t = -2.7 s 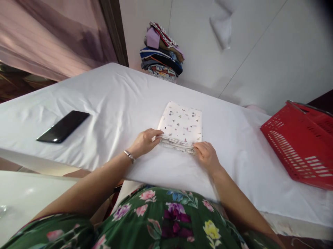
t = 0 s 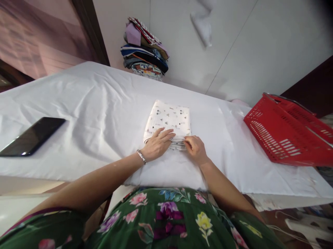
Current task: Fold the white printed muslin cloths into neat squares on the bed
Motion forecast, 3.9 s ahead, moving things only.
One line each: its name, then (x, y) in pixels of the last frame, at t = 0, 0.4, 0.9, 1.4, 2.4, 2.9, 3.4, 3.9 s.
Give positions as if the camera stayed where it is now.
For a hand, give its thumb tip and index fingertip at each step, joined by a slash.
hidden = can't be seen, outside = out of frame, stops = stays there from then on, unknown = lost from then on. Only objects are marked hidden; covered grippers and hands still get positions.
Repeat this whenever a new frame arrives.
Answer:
white printed muslin cloth: (169, 124) (169, 125) (168, 125) (169, 124) (164, 126) (157, 113) (159, 111) (159, 111)
left hand: (169, 143)/(171, 146) (169, 144)/(168, 147) (164, 148)/(170, 143) (164, 138)/(166, 128) (157, 105)/(154, 100) (163, 105)/(161, 103) (161, 121)/(158, 124) (163, 127)/(162, 125)
right hand: (185, 142)/(184, 142) (183, 146)/(181, 145) (183, 148)/(177, 146) (173, 150)/(172, 136) (184, 112)/(186, 110) (185, 108)/(186, 112) stops

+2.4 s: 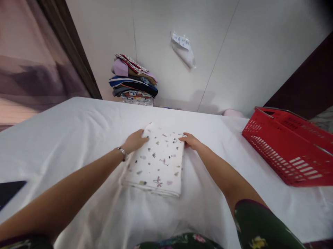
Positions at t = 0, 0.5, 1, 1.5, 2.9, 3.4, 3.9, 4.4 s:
white printed muslin cloth: (158, 160) (148, 148) (149, 147) (149, 146) (149, 146) (152, 145) stops
left hand: (147, 137)/(144, 131) (154, 138)/(152, 135) (152, 159)/(149, 162) (156, 167)/(154, 163) (148, 172)/(153, 159) (144, 173)/(156, 159) (144, 175)/(157, 160) (140, 178)/(152, 163)
right hand: (179, 139)/(181, 134) (180, 134)/(181, 138) (179, 135)/(178, 137) (181, 136)/(179, 136) (177, 132)/(178, 139) (179, 132)/(180, 134) (180, 134)/(182, 137) (182, 137)/(183, 138)

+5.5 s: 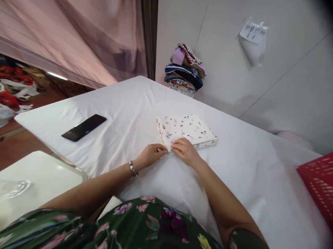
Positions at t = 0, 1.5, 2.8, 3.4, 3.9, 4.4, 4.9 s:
left hand: (167, 152)/(166, 154) (168, 149)/(165, 154) (174, 149)/(171, 152) (168, 151)/(166, 153) (166, 152)/(164, 154) (155, 130)/(156, 129) (156, 121)/(161, 119)
right hand: (172, 150)/(169, 149) (176, 148)/(172, 145) (180, 142)/(178, 140) (176, 148)/(171, 145) (171, 157)/(167, 148) (172, 154)/(167, 150) (174, 154)/(166, 150)

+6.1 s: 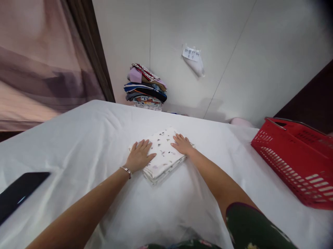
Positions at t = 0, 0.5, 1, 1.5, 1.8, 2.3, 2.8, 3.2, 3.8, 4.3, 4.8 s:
left hand: (154, 154)/(152, 144) (154, 154)/(152, 144) (154, 153)/(153, 144) (142, 147)/(130, 142) (142, 141)/(136, 133) (148, 146)/(147, 140) (146, 167)/(147, 161) (143, 172)/(145, 162) (136, 171)/(143, 163) (155, 164)/(156, 161) (154, 171)/(156, 164)
right hand: (171, 143)/(172, 137) (162, 136)/(164, 129) unknown

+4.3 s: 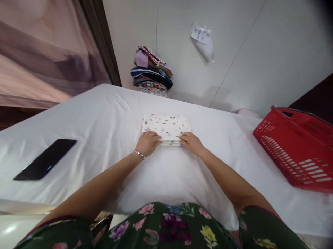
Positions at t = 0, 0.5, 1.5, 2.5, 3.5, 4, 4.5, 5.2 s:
left hand: (160, 141)/(161, 139) (159, 146)/(161, 142) (156, 139)/(159, 137) (146, 145)/(154, 139) (147, 151)/(152, 145) (156, 127)/(150, 120) (156, 127)/(151, 121) (157, 137)/(154, 129)
right hand: (182, 141)/(179, 140) (180, 146)/(179, 143) (181, 144)/(179, 140) (188, 145)/(183, 139) (195, 149)/(183, 144) (197, 151)/(184, 145) (168, 125)/(171, 119) (180, 133)/(184, 127)

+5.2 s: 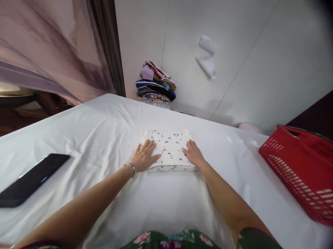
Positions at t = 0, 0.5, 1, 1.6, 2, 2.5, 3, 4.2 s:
white printed muslin cloth: (169, 149) (170, 153) (173, 153) (168, 155) (167, 158) (160, 166) stops
left hand: (160, 155)/(157, 144) (150, 150)/(144, 144) (155, 150)/(144, 144) (150, 161)/(139, 149) (146, 160)/(138, 152) (139, 172)/(139, 154) (138, 172)/(139, 155) (141, 171)/(140, 154)
right hand: (184, 149)/(187, 143) (195, 152)/(196, 146) (195, 156)/(198, 150) (189, 169)/(187, 156) (179, 181)/(175, 168) (143, 170)/(140, 165) (145, 172)/(142, 168) (146, 172)/(143, 169)

